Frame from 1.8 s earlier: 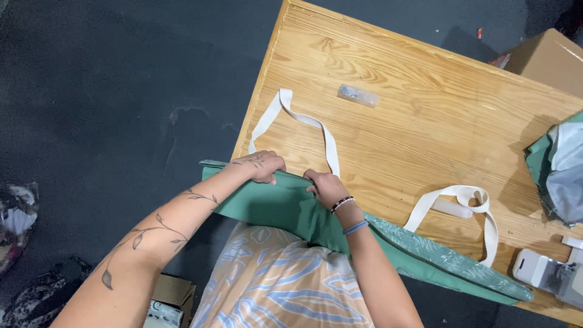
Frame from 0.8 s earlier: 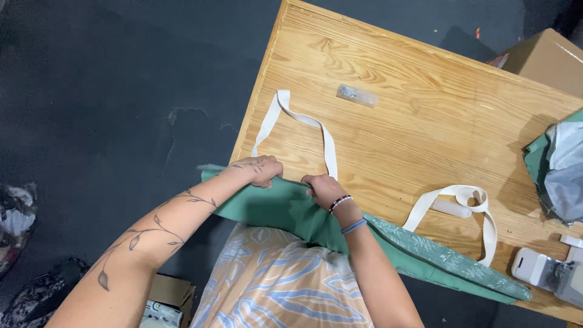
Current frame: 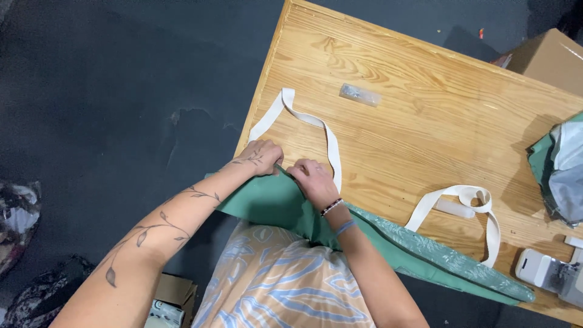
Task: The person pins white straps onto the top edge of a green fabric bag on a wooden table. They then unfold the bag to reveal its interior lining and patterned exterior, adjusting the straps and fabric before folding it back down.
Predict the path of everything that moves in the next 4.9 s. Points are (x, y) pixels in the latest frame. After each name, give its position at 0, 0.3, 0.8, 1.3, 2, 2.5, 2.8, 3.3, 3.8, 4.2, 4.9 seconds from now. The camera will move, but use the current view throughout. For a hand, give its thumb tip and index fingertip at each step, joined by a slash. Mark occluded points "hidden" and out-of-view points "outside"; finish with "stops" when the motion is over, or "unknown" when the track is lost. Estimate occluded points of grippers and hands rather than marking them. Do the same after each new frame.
green fabric bag with leaf-patterned trim: (355, 232) (353, 232) (352, 232) (340, 232) (332, 227) (341, 230) (341, 232) (343, 231) (341, 229) (360, 232) (357, 236)
left hand: (277, 173)/(276, 166) (275, 166)/(276, 160) (275, 173)/(273, 161) (277, 174)/(275, 162) (277, 174)/(275, 161) (280, 176)/(283, 169) (289, 180)/(291, 174) (288, 180)/(292, 171) (284, 176)/(288, 171) (279, 181)/(277, 182) (276, 210)/(285, 184)
right hand: (294, 178)/(289, 170) (278, 174)/(280, 172) (278, 177)/(284, 174) (302, 168)/(303, 166) (302, 153)/(305, 152) (309, 194)/(313, 174) (313, 184)/(316, 178) (315, 189)/(310, 183) (313, 186)/(312, 179) (312, 190)/(312, 190) (306, 219)/(308, 195)

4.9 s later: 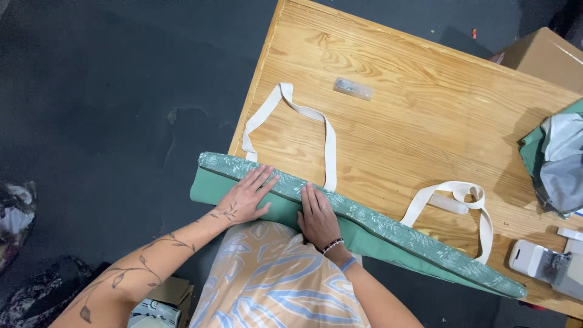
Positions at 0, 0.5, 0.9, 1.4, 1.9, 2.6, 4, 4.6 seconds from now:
green fabric bag with leaf-patterned trim: (351, 228) (352, 232) (352, 232) (355, 232) (363, 236) (352, 223) (351, 229) (351, 229)
left hand: (270, 204)/(279, 177) (288, 217)/(287, 177) (289, 222)/(288, 179) (294, 220)/(294, 180) (290, 221)/(293, 180) (286, 214)/(291, 176) (286, 213)/(289, 176) (290, 196)/(287, 174)
right hand: (300, 212)/(302, 188) (298, 211)/(304, 188) (299, 215)/(303, 191) (307, 214)/(305, 195) (335, 190)/(334, 209) (313, 191)/(315, 189) (316, 193)/(298, 183) (295, 179)/(297, 178)

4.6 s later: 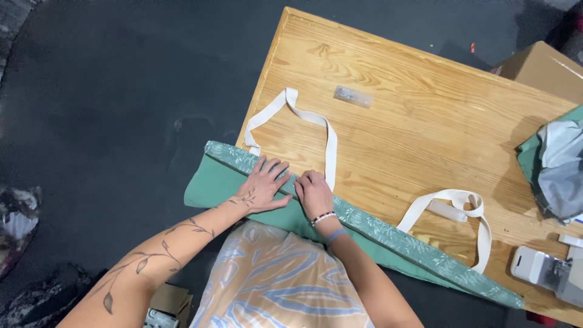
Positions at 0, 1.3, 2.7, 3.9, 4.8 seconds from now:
green fabric bag with leaf-patterned trim: (351, 232) (333, 220) (324, 217) (336, 214) (332, 216)
clear plastic pin case: (353, 97) (353, 97) (353, 97) (369, 109) (363, 107)
left hand: (291, 198)/(289, 177) (288, 175)/(288, 170) (290, 174)/(285, 176) (294, 205)/(299, 171) (291, 205)/(297, 172)
right hand: (296, 183)/(298, 182) (296, 178)/(297, 176) (296, 176)/(305, 173) (373, 122)/(379, 107) (387, 136)/(385, 137)

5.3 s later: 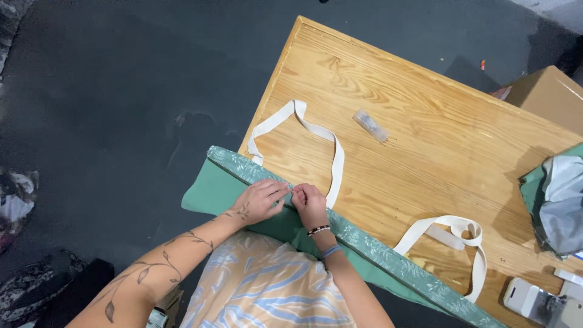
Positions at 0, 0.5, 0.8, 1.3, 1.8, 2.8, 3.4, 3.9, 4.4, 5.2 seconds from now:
green fabric bag with leaf-patterned trim: (337, 239) (336, 239) (337, 238) (339, 239) (338, 239) (319, 231) (336, 241) (332, 243) (332, 242) (339, 236)
left hand: (285, 200)/(289, 191) (286, 183)/(287, 179) (287, 183)/(282, 180) (284, 184)/(283, 185) (284, 186)/(291, 188) (276, 177)/(277, 177) (283, 187)/(282, 186) (281, 188)/(280, 186) (259, 177)/(262, 175) (303, 175)/(308, 169)
right hand: (292, 193)/(295, 191) (296, 194)/(296, 194) (296, 195)/(296, 194) (293, 191)/(294, 190) (294, 190)/(297, 192) (301, 198)/(309, 193) (409, 249)/(414, 249) (474, 313)/(487, 304) (455, 303)/(463, 305) (429, 260)/(434, 253)

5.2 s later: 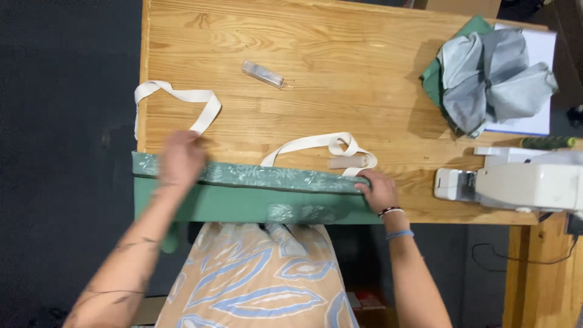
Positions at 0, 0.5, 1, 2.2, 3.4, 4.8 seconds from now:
green fabric bag with leaf-patterned trim: (260, 193) (263, 191) (266, 190) (273, 188) stops
white webbing strap: (326, 139) (338, 129) (346, 124) (351, 122) (355, 121) (349, 124)
left hand: (198, 148)/(201, 140) (348, 173)/(347, 175) (353, 173)/(351, 171) (350, 172)/(346, 164) (350, 176)/(346, 177) (350, 202)/(361, 176)
right hand: (354, 184)/(358, 176) (352, 163)/(357, 168) (356, 161)/(360, 165) (359, 169)/(364, 162) (365, 175)/(361, 173) (356, 177)/(361, 173)

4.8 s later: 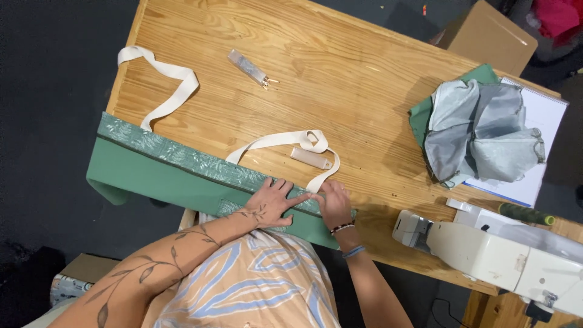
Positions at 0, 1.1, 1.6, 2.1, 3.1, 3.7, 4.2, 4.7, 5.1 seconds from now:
white webbing strap: (301, 137) (296, 136) (281, 136) (296, 134) stops
left hand: (292, 217)/(310, 194) (310, 193)/(305, 194) (307, 191)/(301, 194) (310, 190)/(302, 194) (308, 193)/(305, 195) (305, 193)/(307, 193) (302, 193)/(305, 193) (288, 192)/(299, 186) (263, 184)/(269, 178)
right hand: (311, 194)/(319, 191) (330, 142)/(332, 140) (271, 81)/(278, 79) (318, 162)/(315, 164) (316, 199)/(317, 196) (318, 196)/(318, 197) (316, 194)/(324, 192) (308, 197)/(327, 194) (312, 196)/(318, 195)

